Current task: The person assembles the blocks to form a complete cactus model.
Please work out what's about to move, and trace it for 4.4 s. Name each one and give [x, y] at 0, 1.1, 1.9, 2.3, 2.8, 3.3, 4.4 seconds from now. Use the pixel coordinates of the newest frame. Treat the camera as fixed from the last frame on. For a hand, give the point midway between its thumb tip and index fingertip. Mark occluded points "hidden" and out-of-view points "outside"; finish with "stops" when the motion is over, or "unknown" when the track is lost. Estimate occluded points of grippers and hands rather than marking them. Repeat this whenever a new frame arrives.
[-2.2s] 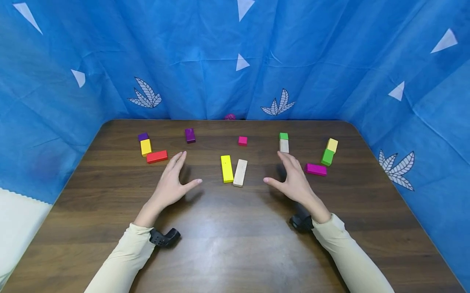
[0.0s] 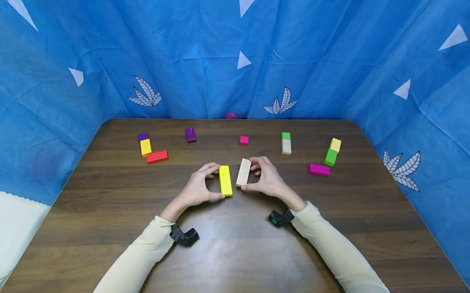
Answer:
long bright yellow block: [225, 181] [237, 214] stops
long cream wooden block: [243, 173] [240, 177] [238, 179] [238, 181] stops
left hand: [221, 182] [233, 217] [234, 218] [234, 217] [234, 218] [234, 218] [236, 203]
right hand: [245, 174] [242, 179] [241, 178] [240, 180] [239, 181] [238, 181] [249, 140]

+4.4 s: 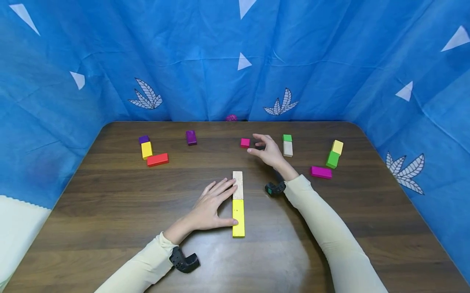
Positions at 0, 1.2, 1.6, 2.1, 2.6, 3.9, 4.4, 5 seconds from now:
small pink cube: [245, 142] [245, 143] [246, 144] [246, 147] [242, 157] [239, 166] stops
right hand: [250, 142] [247, 142] [248, 142] [249, 146] [244, 157] [242, 166] stops

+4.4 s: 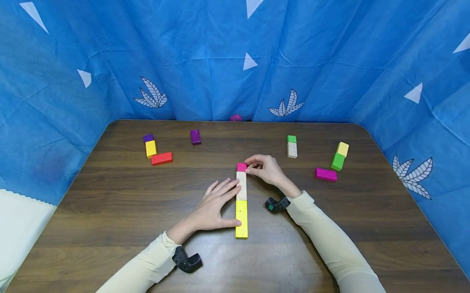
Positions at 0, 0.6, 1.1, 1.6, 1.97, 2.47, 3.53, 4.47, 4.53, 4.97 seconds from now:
magenta rectangular block: [326, 174] [326, 174] [326, 174] [326, 174] [326, 174] [326, 174] [325, 174] [279, 174] [275, 175] [261, 178]
right hand: [245, 167] [244, 167] [254, 163] [298, 165] [322, 165] [335, 169] [333, 175] [285, 174] [281, 175] [266, 178]

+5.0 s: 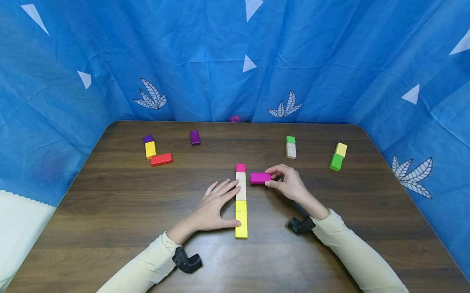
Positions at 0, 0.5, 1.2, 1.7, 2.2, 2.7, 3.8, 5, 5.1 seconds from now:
right hand: [266, 179] [262, 180] [261, 182] [261, 181] [288, 172] [341, 159] [343, 162] [341, 159] [338, 158]

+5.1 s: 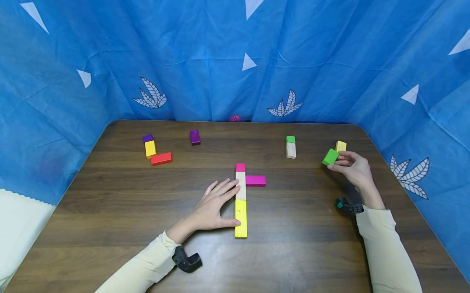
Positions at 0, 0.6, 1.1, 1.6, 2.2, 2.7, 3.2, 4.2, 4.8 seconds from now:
green rectangular block: [330, 157] [296, 155] [272, 160] [264, 165] stops
right hand: [337, 158] [301, 157] [276, 161] [268, 166] [267, 168] [266, 169] [266, 168] [351, 141] [346, 147]

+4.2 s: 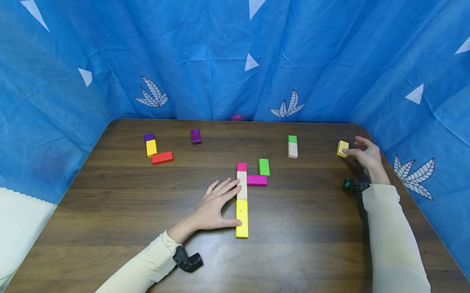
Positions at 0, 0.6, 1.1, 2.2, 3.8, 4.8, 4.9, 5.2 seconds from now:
short pale yellow block: [343, 148] [341, 148] [341, 149] [327, 137] [269, 150] [266, 151] stops
right hand: [354, 141] [349, 148] [348, 149] [333, 136] [273, 150] [270, 153] stops

